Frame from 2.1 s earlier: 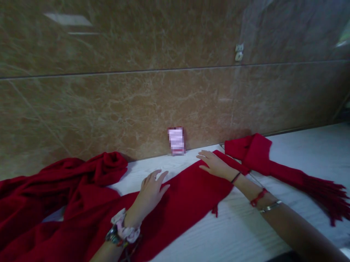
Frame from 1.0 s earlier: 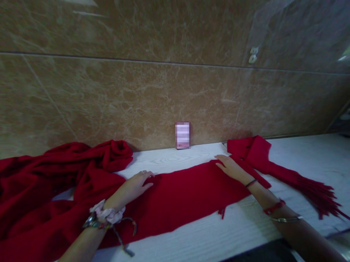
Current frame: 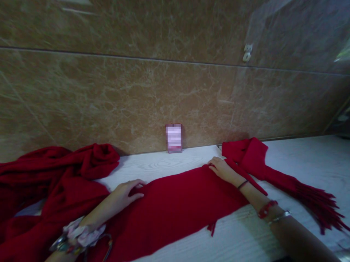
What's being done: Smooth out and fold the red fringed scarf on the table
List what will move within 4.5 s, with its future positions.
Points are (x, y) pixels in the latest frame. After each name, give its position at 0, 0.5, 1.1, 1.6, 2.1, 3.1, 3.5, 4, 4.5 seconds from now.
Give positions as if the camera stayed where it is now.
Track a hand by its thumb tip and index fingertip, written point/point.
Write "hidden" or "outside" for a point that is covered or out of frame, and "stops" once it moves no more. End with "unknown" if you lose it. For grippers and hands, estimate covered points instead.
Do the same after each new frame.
red fringed scarf: (161, 207) (155, 213) (156, 212) (157, 212) (157, 211) (155, 213) stops
left hand: (142, 193)/(145, 187) (143, 189)/(144, 189) (143, 187)/(148, 186) (144, 189)/(148, 189) (144, 192)/(147, 186) (142, 185)/(143, 189) stops
right hand: (210, 166)/(208, 167) (210, 166)/(209, 168) (210, 167)/(211, 168) (210, 169)/(211, 169) (210, 168)/(212, 169) (203, 169)/(204, 171) stops

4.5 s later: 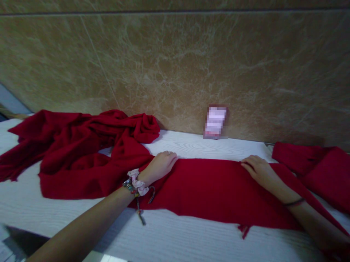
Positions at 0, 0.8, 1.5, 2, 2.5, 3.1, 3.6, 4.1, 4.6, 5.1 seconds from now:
left hand: (177, 159)/(175, 164) (180, 161)/(180, 163) (180, 161)/(180, 163) (180, 161)/(179, 163) (180, 161)/(182, 163) (180, 162)/(182, 161) (180, 159)/(184, 158) (188, 163)/(191, 159) (189, 158)/(190, 159) (190, 157)/(190, 159)
right hand: (242, 163)/(240, 166) (242, 163)/(240, 165) (216, 163)/(213, 157) (203, 163)/(204, 165) (203, 162)/(203, 163) (204, 162)/(203, 164) (206, 159)/(203, 161) (207, 202)/(197, 190) (215, 205)/(199, 199) (218, 197)/(204, 194)

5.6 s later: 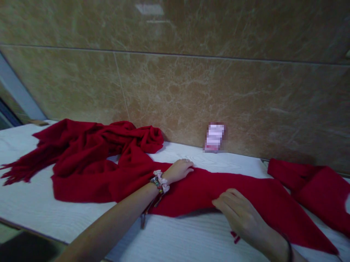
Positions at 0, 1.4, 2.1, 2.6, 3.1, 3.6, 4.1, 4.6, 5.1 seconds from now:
red fringed scarf: (186, 191) (189, 195) (189, 197) stops
left hand: (193, 170)/(193, 170) (202, 170)/(202, 172) (205, 170)/(206, 171) (208, 170)/(207, 172) (207, 170)/(207, 172) (207, 169)/(208, 169) (211, 180)/(219, 177) (210, 186)/(218, 178) (213, 188)/(218, 179)
right hand: (223, 208)/(212, 205) (212, 217)/(215, 221) (223, 193)/(219, 180) (232, 176)/(227, 170) (227, 173)/(226, 175) (227, 171)/(226, 173) (238, 172)/(232, 171) (240, 181)/(234, 174) (252, 177)/(245, 174)

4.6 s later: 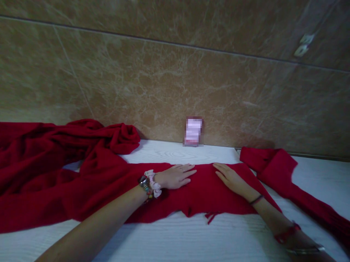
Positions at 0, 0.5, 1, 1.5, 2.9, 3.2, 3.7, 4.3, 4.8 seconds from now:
red fringed scarf: (170, 196) (169, 198) (169, 193) (168, 190) stops
left hand: (189, 181)/(197, 172) (191, 183)/(197, 173) (197, 172)/(200, 165) (208, 166)/(209, 165) (213, 163)/(213, 165) (212, 167)/(215, 161) (204, 178)/(209, 170) (215, 165)/(215, 162) (215, 160)/(215, 163)
right hand: (217, 172)/(212, 166) (227, 167)/(221, 164) (224, 166)/(222, 167) (223, 167)/(221, 165) (228, 162)/(228, 166) (229, 163)/(227, 164) (225, 168)/(220, 166) (231, 165)/(229, 164) (232, 161)/(232, 164)

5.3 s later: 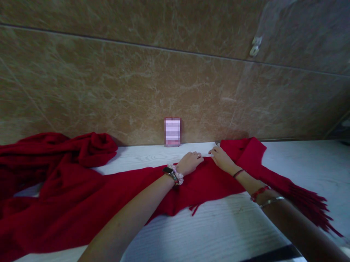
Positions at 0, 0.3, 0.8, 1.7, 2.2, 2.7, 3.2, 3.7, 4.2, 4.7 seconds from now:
red fringed scarf: (150, 193) (150, 193) (150, 194) (149, 197) (139, 201) (134, 204) (134, 207) (136, 198) (135, 198) (134, 202)
left hand: (197, 162)/(202, 163) (197, 166)/(202, 165) (194, 170)/(200, 165) (153, 207)/(164, 183) (123, 185)/(124, 179) (106, 196)/(105, 194) (72, 212)/(76, 206) (82, 179)/(79, 179) (86, 172)/(83, 174) (130, 181)/(134, 176)
right hand: (213, 156)/(208, 155) (211, 163)/(206, 161) (212, 166)/(207, 159) (206, 181)/(199, 170) (204, 180)/(200, 170) (172, 198)/(166, 184) (174, 199)/(167, 185) (175, 199)/(167, 186) (176, 197)/(169, 183) (176, 195)/(170, 182)

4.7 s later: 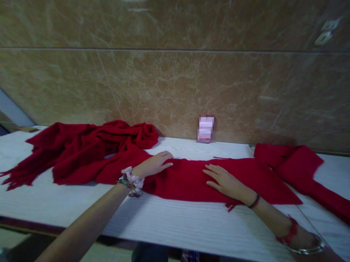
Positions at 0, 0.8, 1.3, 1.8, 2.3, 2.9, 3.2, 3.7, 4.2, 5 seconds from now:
left hand: (170, 163)/(172, 160) (165, 157)/(167, 159) (164, 156)/(166, 158) (164, 156)/(167, 157) (173, 172)/(176, 162) (176, 171)/(180, 159) (175, 188)/(182, 167) (142, 184)/(154, 186) (120, 189)/(139, 192) (150, 169)/(150, 167)
right hand: (207, 183)/(202, 171) (214, 171)/(211, 173) (215, 171)/(213, 173) (215, 171)/(213, 172) (215, 173)/(213, 164) (207, 183)/(202, 166) unknown

